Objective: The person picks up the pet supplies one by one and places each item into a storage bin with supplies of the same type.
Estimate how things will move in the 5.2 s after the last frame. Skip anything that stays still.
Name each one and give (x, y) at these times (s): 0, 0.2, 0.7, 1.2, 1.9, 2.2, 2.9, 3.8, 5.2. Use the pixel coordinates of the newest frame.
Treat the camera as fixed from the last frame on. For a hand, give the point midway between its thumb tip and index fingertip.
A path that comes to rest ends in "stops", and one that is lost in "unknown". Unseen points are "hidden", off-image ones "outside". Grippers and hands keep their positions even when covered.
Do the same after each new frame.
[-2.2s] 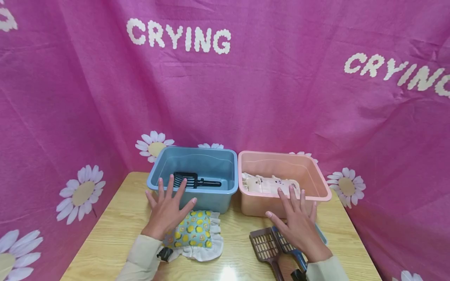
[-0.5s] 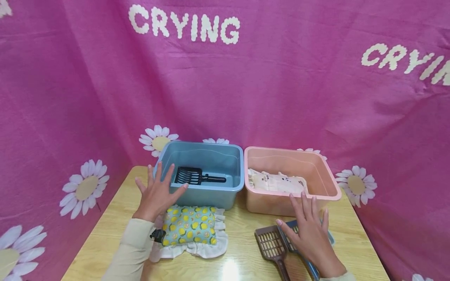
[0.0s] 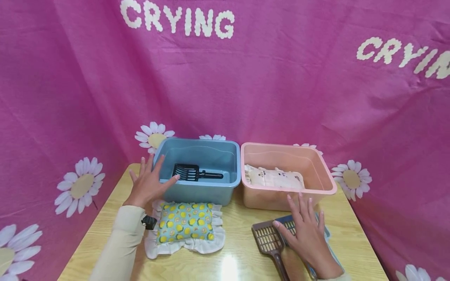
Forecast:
right hand: (282, 205) (282, 207) (283, 215) (280, 223) (278, 232) (278, 238) (283, 252) (280, 256) (282, 257)

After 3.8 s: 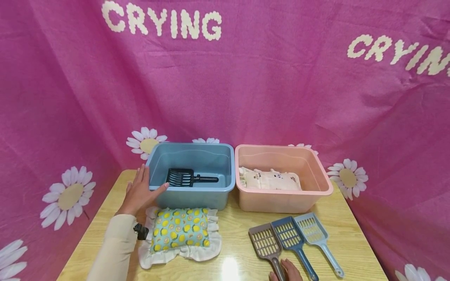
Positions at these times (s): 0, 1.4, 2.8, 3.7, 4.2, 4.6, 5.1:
brown litter scoop: (267, 247) (266, 248) (264, 239) (256, 226) (253, 213) (249, 204) (245, 196)
right hand: (277, 260) (279, 260) (279, 252) (272, 239) (270, 227) (267, 216) (262, 207)

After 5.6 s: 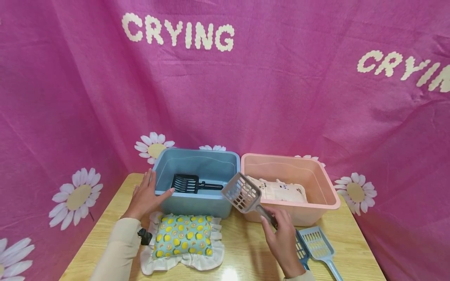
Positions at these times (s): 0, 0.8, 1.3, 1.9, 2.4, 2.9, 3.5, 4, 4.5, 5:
brown litter scoop: (247, 197) (238, 187) (232, 180) (224, 174) (214, 171) (206, 171) (197, 171) (196, 172) (197, 175) (196, 180)
right hand: (264, 209) (256, 196) (250, 189) (242, 181) (232, 177) (223, 176) (215, 175) (213, 176) stops

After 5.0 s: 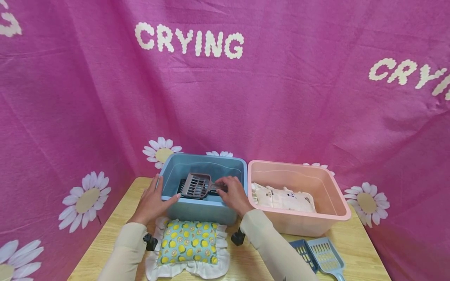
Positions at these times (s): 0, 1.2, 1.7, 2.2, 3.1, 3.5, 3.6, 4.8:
right hand: (219, 185) (215, 186) (214, 185) (216, 184) (218, 182) (222, 181) (223, 182) (239, 193)

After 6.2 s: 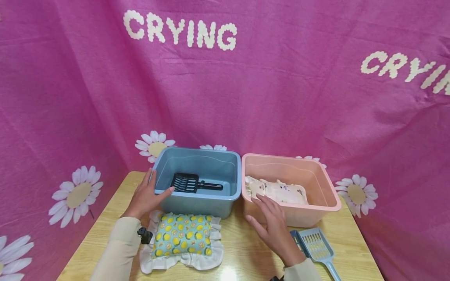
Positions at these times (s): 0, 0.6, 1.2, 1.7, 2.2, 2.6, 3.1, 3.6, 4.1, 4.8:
right hand: (251, 205) (258, 209) (261, 212) (266, 217) (268, 224) (273, 230) (279, 236) (283, 241) (287, 244) (300, 256)

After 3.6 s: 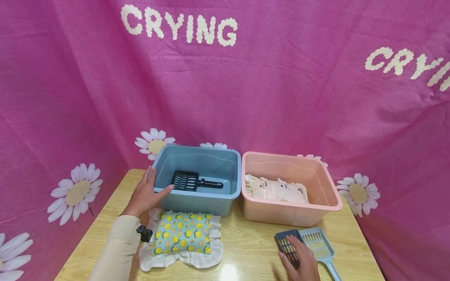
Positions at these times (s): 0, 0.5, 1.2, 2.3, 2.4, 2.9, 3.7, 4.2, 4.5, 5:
right hand: (283, 240) (287, 243) (300, 255) (303, 260) stops

